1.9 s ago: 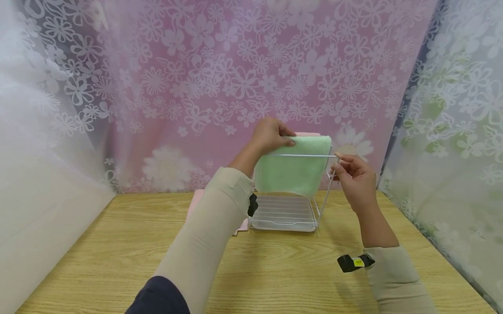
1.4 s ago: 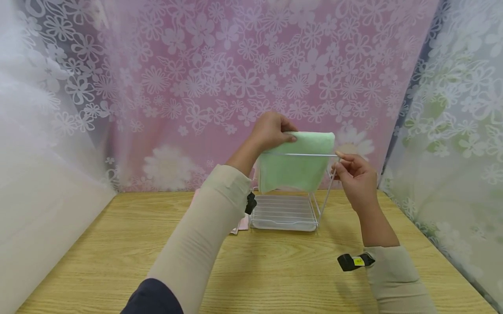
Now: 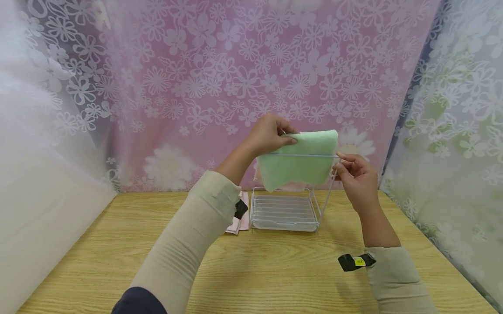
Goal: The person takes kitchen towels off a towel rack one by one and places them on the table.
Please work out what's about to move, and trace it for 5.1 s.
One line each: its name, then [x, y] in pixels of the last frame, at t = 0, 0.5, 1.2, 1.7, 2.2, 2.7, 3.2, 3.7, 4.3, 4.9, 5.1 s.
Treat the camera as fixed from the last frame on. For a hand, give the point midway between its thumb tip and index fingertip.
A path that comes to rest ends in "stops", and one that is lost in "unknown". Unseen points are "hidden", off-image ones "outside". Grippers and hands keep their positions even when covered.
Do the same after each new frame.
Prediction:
light green towel: [298, 160] [298, 159] [299, 159] [298, 159] [297, 154] [297, 153] [296, 152] [293, 152] [284, 152] [272, 152] [265, 153]
left hand: [303, 140] [302, 142] [299, 143] [295, 145] [288, 145] [281, 150] [278, 153] [270, 154] [258, 155] [241, 149] [233, 145]

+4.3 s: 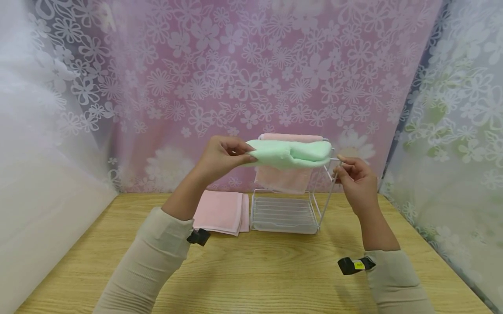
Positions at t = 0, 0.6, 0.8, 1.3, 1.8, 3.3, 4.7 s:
light green towel: [286, 154] [274, 154] [267, 154] [259, 157] [248, 151] [202, 167] [168, 201]
left hand: [260, 157] [244, 150] [236, 146] [226, 145] [214, 141] [186, 148] [158, 183]

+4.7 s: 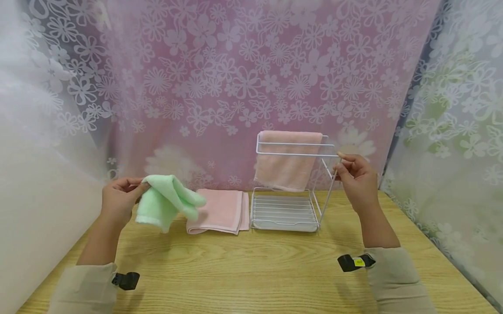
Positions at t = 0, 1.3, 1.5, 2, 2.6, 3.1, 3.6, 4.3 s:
light green towel: [167, 201] [154, 213] [153, 213] [152, 215] [152, 219] [153, 221] [158, 215] [165, 207]
left hand: [156, 183] [142, 202] [141, 203] [136, 207] [139, 212] [137, 223] [142, 220] [149, 212]

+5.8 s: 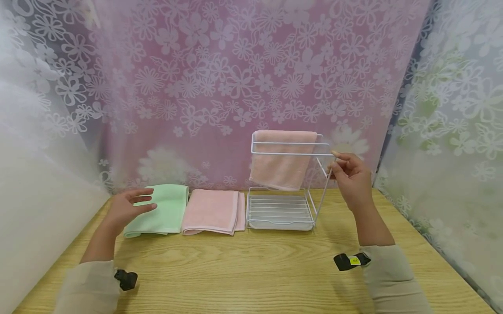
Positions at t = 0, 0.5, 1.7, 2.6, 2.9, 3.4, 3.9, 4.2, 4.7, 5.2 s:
left hand: [162, 198] [168, 199] [184, 198] [199, 194] [205, 193] [218, 190] [232, 185] [240, 180] [249, 172] [259, 160]

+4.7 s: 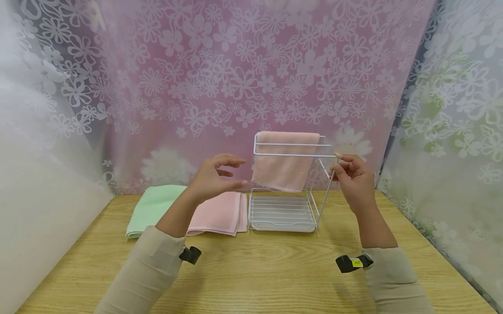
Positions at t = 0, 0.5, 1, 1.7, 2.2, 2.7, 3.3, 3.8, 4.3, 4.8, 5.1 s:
left hand: [252, 173] [262, 161] [273, 153] [283, 145] [286, 140] [288, 137] [288, 137] [287, 138] stops

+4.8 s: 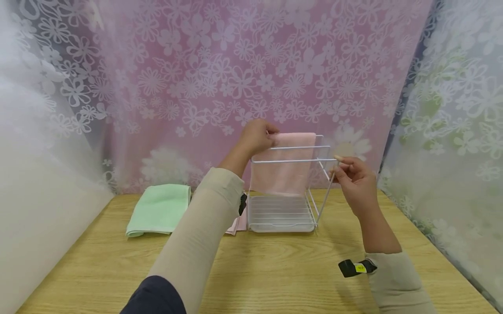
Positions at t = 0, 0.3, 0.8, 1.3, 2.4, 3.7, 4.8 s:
pink towel: [283, 164] [282, 162] [281, 161] [283, 161] [285, 158] [287, 153] [289, 148]
left hand: [283, 137] [283, 138] [284, 138] [287, 136] [286, 140] [283, 144] [283, 148]

